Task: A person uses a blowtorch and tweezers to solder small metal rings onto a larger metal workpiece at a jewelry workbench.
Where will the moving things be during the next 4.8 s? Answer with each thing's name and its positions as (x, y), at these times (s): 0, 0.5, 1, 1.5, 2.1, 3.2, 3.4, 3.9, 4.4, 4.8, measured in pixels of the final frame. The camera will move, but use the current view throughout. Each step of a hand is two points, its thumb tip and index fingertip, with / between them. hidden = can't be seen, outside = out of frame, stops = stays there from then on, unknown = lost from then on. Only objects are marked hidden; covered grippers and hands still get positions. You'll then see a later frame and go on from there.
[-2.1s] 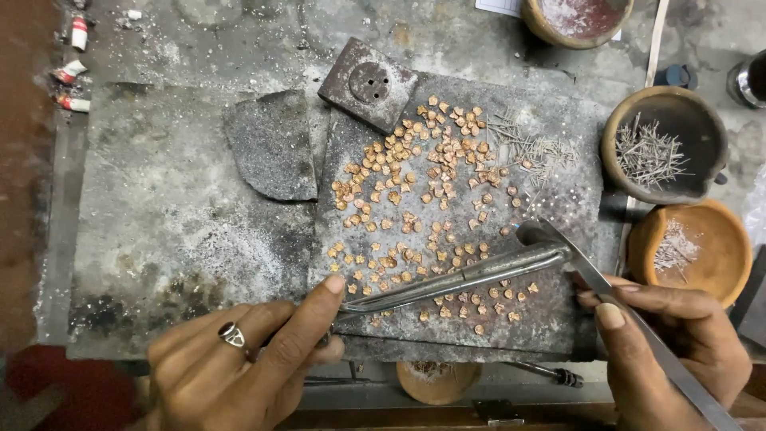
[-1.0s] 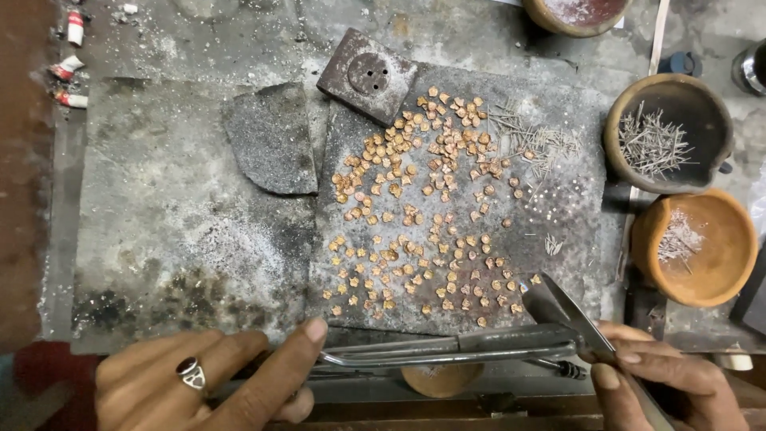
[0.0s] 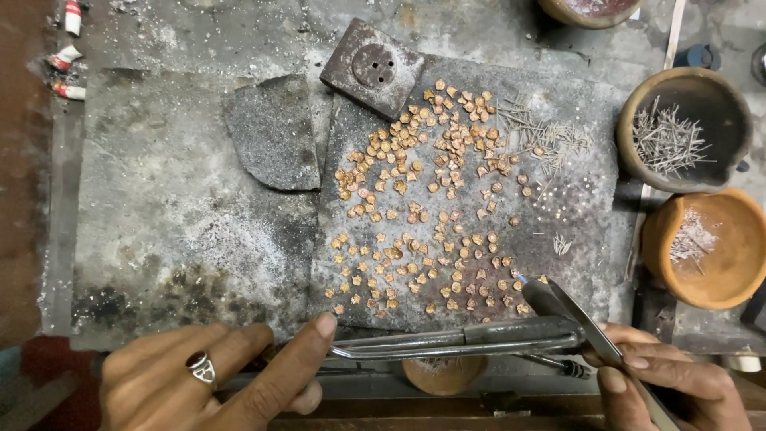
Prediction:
metal blowtorch: (452, 341) (455, 340) (447, 345) (385, 282) (406, 277) (404, 291) (411, 296) (415, 303) (446, 329) (451, 315)
steel tweezers: (616, 357) (616, 356) (620, 358) (629, 358) (686, 262) (699, 330) (704, 343) (698, 356) (704, 292) (711, 305)
left hand: (321, 340)/(323, 322) (329, 345)/(326, 324) (295, 367)/(301, 322) (185, 332)/(183, 283) (228, 314)/(226, 280) (242, 324)/(241, 294) (244, 328)/(246, 296) (248, 332)/(254, 301) (282, 340)/(286, 316) (283, 331)/(298, 305)
right hand: (612, 374)/(637, 361) (612, 368)/(635, 362) (611, 365)/(633, 364) (618, 367)/(646, 368) (702, 277)/(691, 248) (702, 330)/(704, 334) (718, 351)/(727, 341) (675, 335)/(692, 340) (717, 279)/(724, 297) (698, 296)/(721, 308)

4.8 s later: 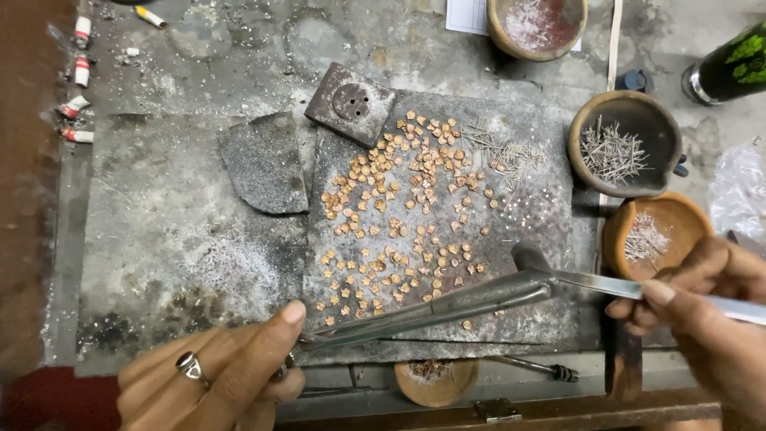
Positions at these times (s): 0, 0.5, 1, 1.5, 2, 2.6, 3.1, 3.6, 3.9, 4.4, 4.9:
metal blowtorch: (429, 312) (452, 289) (452, 281) (453, 280) (452, 284) (411, 336) (409, 332) (424, 331) (424, 326) stops
steel tweezers: (664, 295) (655, 319) (646, 308) (644, 307) (644, 306) (617, 343) (598, 347) (599, 342) (593, 341) (584, 340) (583, 339)
left hand: (280, 337)/(293, 311) (334, 320)/(336, 295) (347, 318)/(346, 287) (354, 314)/(345, 287) (347, 315)/(343, 288) (234, 342)/(268, 321) (285, 352)/(285, 327) (305, 352)/(302, 322) (307, 345)/(302, 320) (312, 341)/(307, 316) (315, 344)/(307, 317)
right hand: (653, 288)/(673, 297) (626, 299)/(642, 303) (619, 283)/(634, 289) (619, 286)/(631, 293) (618, 284)/(629, 290) (603, 335)/(621, 341) (582, 343)/(602, 346) (586, 339)/(604, 339) (585, 345)/(606, 344) (584, 353)/(606, 351) (581, 350)/(600, 349)

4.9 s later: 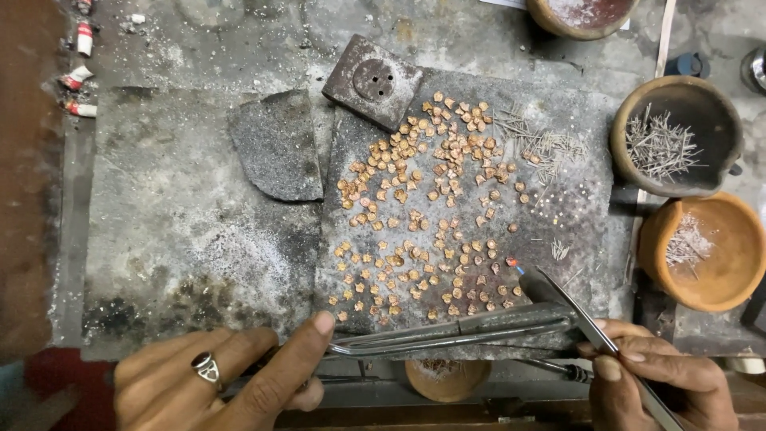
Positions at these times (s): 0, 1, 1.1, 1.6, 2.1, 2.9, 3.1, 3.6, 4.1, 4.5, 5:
metal blowtorch: (452, 332) (423, 308) (410, 292) (403, 301) (434, 307) (496, 276) (494, 275) (500, 277) (498, 279) (492, 282) (410, 333)
steel tweezers: (614, 351) (613, 352) (619, 353) (716, 381) (727, 260) (697, 318) (696, 317) (696, 314) (694, 313) (695, 316) (632, 371)
left hand: (328, 346)/(321, 320) (266, 325)/(264, 307) (250, 342)/(246, 294) (266, 416)/(270, 310) (259, 333)/(306, 307) (377, 313)/(381, 278) (385, 302)/(385, 281) (387, 306)/(387, 283) (387, 308)/(387, 284) (369, 320)/(370, 288) (262, 344)/(268, 325)
right hand: (611, 363)/(632, 363) (605, 366)/(633, 361) (612, 357)/(637, 367) (706, 381)/(717, 375) (679, 246)/(715, 273) (664, 279)/(674, 292) (662, 278)/(673, 291) (665, 283)/(681, 297) (663, 281)/(681, 297) (667, 282)/(684, 298) (618, 359)/(639, 371)

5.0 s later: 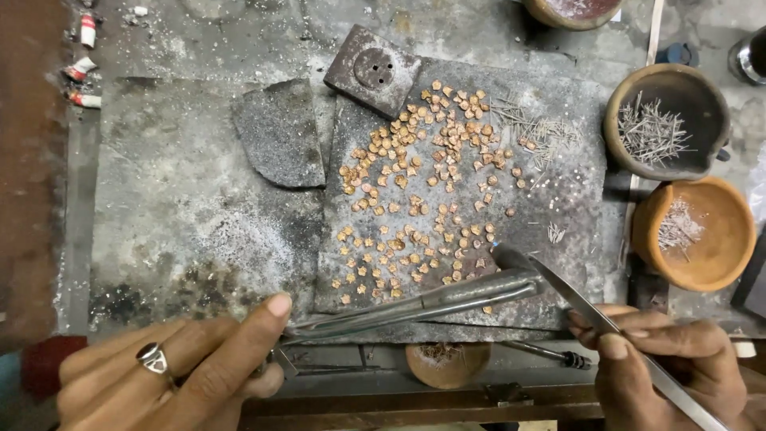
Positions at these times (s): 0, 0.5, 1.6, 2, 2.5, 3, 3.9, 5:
metal blowtorch: (416, 308) (424, 317) (423, 310) (431, 311) (438, 317) (445, 316) (428, 296) (396, 228)
steel tweezers: (630, 347) (618, 344) (633, 346) (625, 339) (622, 341) (619, 340) (621, 339) (670, 154)
left hand: (272, 320)/(279, 300) (299, 323)/(297, 309) (287, 320)/(288, 298) (306, 326)/(305, 302) (319, 337)/(309, 305) (331, 328)/(321, 301) (276, 321)/(266, 284) (252, 305)/(242, 265)
right hand: (616, 336)/(637, 346) (600, 335)/(625, 350) (616, 328)/(637, 336) (607, 322)/(628, 337) (610, 330)/(631, 343) (605, 329)/(628, 340) (608, 332)/(628, 340) (633, 143)/(652, 141)

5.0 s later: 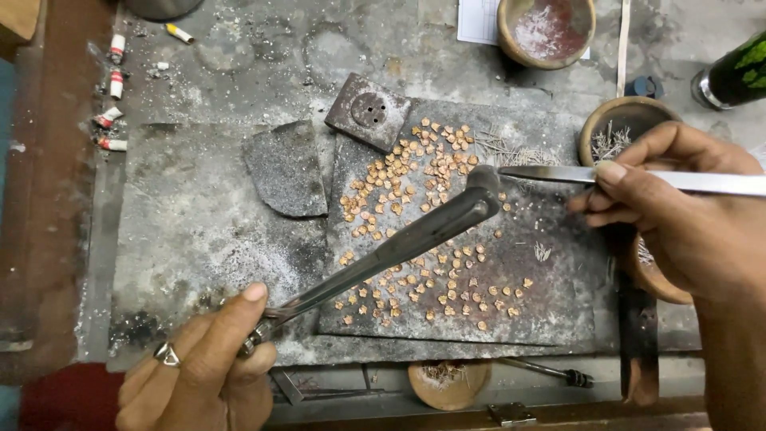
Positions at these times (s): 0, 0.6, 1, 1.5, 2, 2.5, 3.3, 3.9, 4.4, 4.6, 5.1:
metal blowtorch: (389, 254) (406, 275) (462, 285) (469, 271) (473, 268) (473, 268) (397, 271) (395, 331) (416, 329) (419, 327) (426, 325)
steel tweezers: (634, 178) (644, 196) (666, 329) (648, 303) (642, 301) (639, 299) (633, 315) (602, 345) (606, 340) (602, 341) (597, 339)
left hand: (260, 329)/(252, 292) (280, 344)/(272, 301) (342, 339)/(346, 295) (370, 317)/(366, 282) (370, 310)/(373, 280) (372, 309)/(375, 279) (240, 326)/(252, 301) (260, 358)/(263, 327) (296, 349)/(295, 330) (301, 348)/(298, 323) (308, 350)/(307, 322)
right hand: (601, 170)/(618, 168) (648, 190)/(662, 188) (644, 295)/(669, 313) (620, 272)/(644, 284) (614, 272)/(634, 285) (615, 272)/(634, 286) (614, 288)/(646, 299) (582, 331)/(608, 339) (589, 326)/(619, 336) (587, 332)/(611, 339) (583, 335)/(610, 340)

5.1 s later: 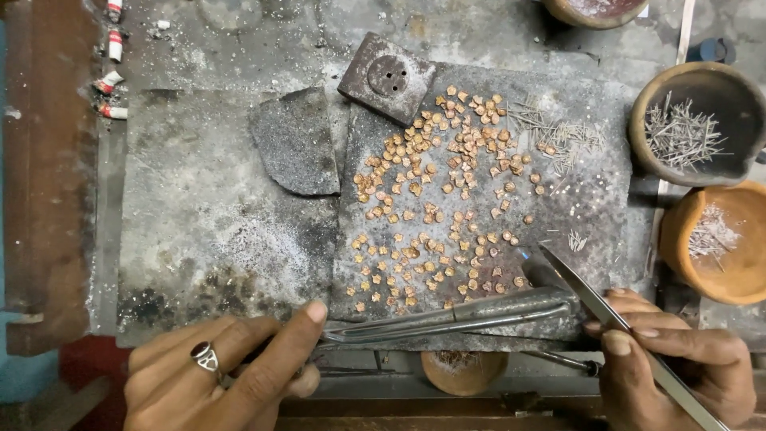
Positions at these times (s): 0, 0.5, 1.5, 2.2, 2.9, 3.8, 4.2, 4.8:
metal blowtorch: (448, 320) (452, 315) (462, 299) (435, 278) (392, 261) (381, 261) (381, 261) (370, 252)
steel tweezers: (636, 339) (633, 333) (633, 323) (634, 327) (649, 427) (739, 160) (716, 159) (741, 221)
small copper flower-shaped piece: (513, 241) (513, 241) (513, 241) (519, 314) (524, 377) hidden hidden hidden
left hand: (318, 341)/(317, 312) (324, 339)/(324, 307) (339, 315)/(338, 294) (248, 317)/(290, 282) (244, 336)/(236, 291) (226, 327)/(205, 294) (234, 344)/(208, 298) (217, 340)/(202, 299)
right hand: (619, 334)/(651, 341) (619, 330)/(654, 337) (623, 310)/(651, 324) (620, 310)/(649, 324) outside (677, 144)/(697, 117) (647, 148)/(659, 123) (697, 205)/(705, 182)

